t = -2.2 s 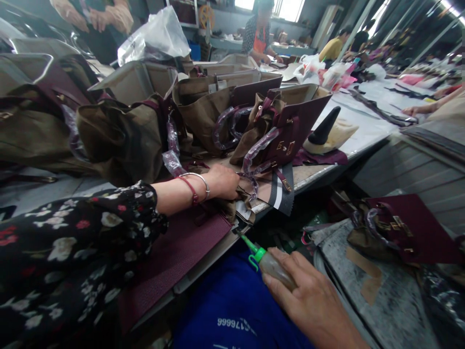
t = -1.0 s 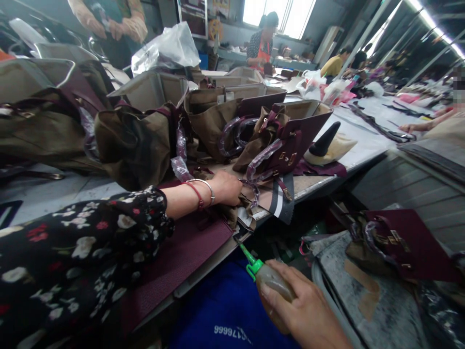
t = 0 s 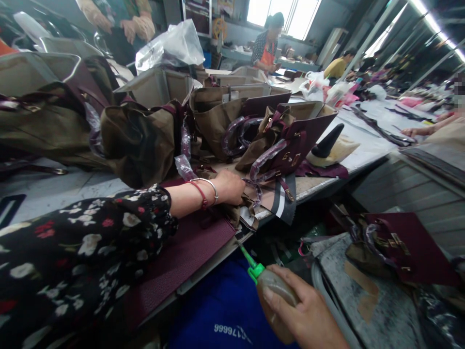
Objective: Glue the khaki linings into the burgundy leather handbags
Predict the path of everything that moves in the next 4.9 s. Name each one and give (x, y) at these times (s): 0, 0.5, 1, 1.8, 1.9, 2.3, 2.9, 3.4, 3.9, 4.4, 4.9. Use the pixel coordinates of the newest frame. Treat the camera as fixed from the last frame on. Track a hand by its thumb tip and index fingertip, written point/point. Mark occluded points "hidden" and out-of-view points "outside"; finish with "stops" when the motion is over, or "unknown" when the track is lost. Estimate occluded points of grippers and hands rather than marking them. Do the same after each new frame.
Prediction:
glue bottle with green nozzle: (275, 297) (270, 298) (273, 293) (270, 295) (262, 307) (245, 317) (252, 288) (260, 264) (256, 272) (254, 261) (254, 262)
burgundy handbag with khaki lining: (190, 250) (191, 250) (190, 251) (189, 249) (189, 248) (186, 243) (184, 218) (197, 206) (198, 207) (201, 204) (198, 208)
left hand: (242, 200)/(236, 191) (242, 200)/(236, 191) (242, 200)/(236, 191) (243, 199)/(236, 190) (242, 199)/(235, 190) (241, 194)/(233, 187) (238, 164)/(222, 158) (238, 155)/(223, 148) (239, 157)/(224, 150) (229, 149)/(203, 147) (207, 168)/(183, 173)
right hand: (265, 292)/(260, 274) (261, 288)/(255, 273) (261, 288)/(255, 275) (262, 288)/(256, 272) (259, 292)/(253, 275) (242, 310)/(235, 290) (248, 283)/(242, 264) (257, 261)/(255, 242) (253, 267)/(249, 252) (250, 258)/(248, 243) (248, 260)/(246, 245)

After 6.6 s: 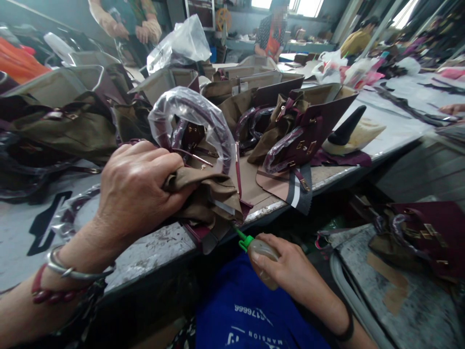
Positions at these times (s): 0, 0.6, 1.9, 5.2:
glue bottle with green nozzle: (262, 258) (263, 253) (271, 255) (254, 268)
burgundy handbag with khaki lining: (206, 199) (196, 200) (191, 181) hidden
left hand: (200, 175)/(179, 182) (191, 180)/(171, 185) (177, 152)/(160, 167) unknown
right hand: (257, 253)/(253, 243) (255, 256)/(251, 240) (264, 252)/(259, 234) (253, 267)/(251, 261)

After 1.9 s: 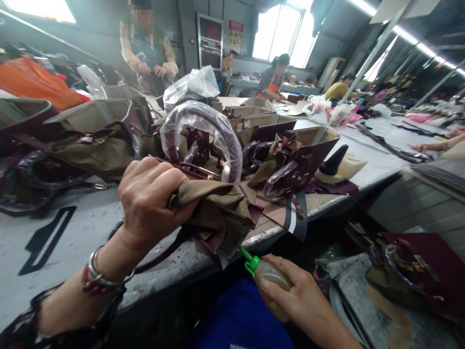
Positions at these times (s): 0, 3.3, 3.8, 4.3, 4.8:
glue bottle with green nozzle: (270, 283) (254, 297) (251, 297) (252, 292) (232, 342)
burgundy handbag with khaki lining: (207, 208) hidden (194, 230) stops
right hand: (264, 279)/(259, 260) (254, 295)/(251, 289) (250, 302)/(244, 287) (244, 304)/(240, 282) (231, 342)/(225, 312)

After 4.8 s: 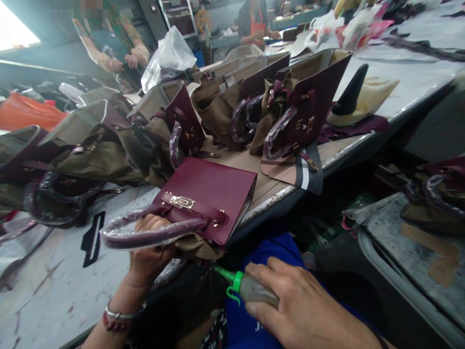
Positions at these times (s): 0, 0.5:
glue bottle with green nozzle: (254, 291) (263, 258)
right hand: (253, 291)/(245, 269) (256, 275)/(250, 258)

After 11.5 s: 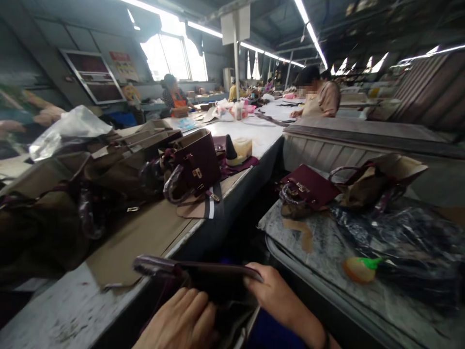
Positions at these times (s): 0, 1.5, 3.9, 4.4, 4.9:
burgundy handbag with khaki lining: (207, 301) (200, 270) hidden outside outside
left hand: (207, 318)/(211, 318) (202, 275)/(205, 257) unknown
right hand: (242, 276)/(239, 286) (218, 264)/(214, 265) unknown

